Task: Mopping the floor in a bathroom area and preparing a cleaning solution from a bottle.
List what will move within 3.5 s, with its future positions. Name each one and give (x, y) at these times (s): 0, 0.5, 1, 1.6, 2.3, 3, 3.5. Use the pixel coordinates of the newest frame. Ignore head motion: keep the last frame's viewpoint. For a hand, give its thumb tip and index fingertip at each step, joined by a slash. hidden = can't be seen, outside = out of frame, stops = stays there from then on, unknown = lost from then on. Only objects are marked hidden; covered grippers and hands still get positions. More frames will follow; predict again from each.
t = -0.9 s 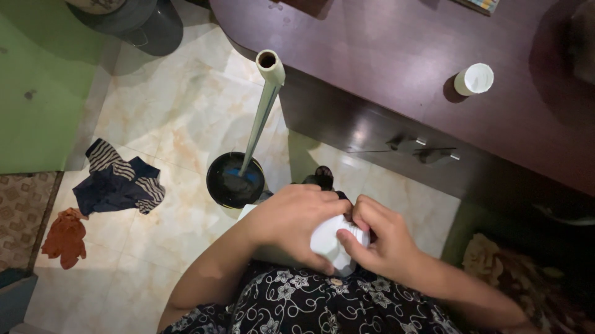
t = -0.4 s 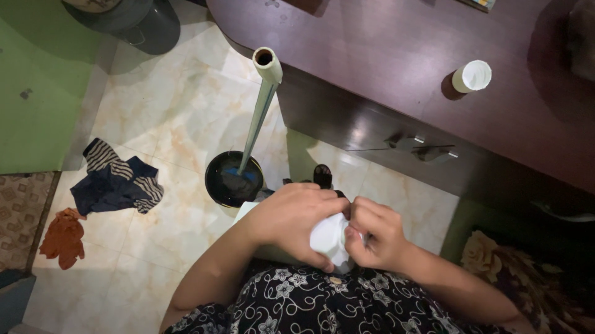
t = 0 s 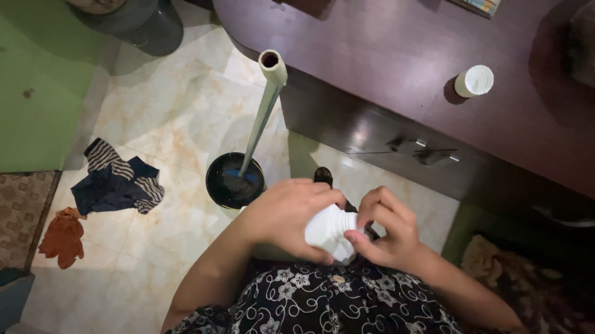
white plastic bottle: (324, 232) (324, 225) (327, 220) (345, 199) (362, 196) (368, 181) (361, 194)
left hand: (329, 263)/(340, 210) (329, 254)/(335, 203) (333, 247)/(331, 197) (346, 234)/(339, 175) (347, 205)/(333, 185) (348, 185)/(338, 180) (349, 218)/(334, 144)
right hand: (349, 230)/(364, 224) (358, 225)/(358, 216) (355, 215)/(358, 207) (354, 230)/(365, 174) (361, 216)/(372, 173) (360, 204)/(385, 158) (350, 221)/(386, 167)

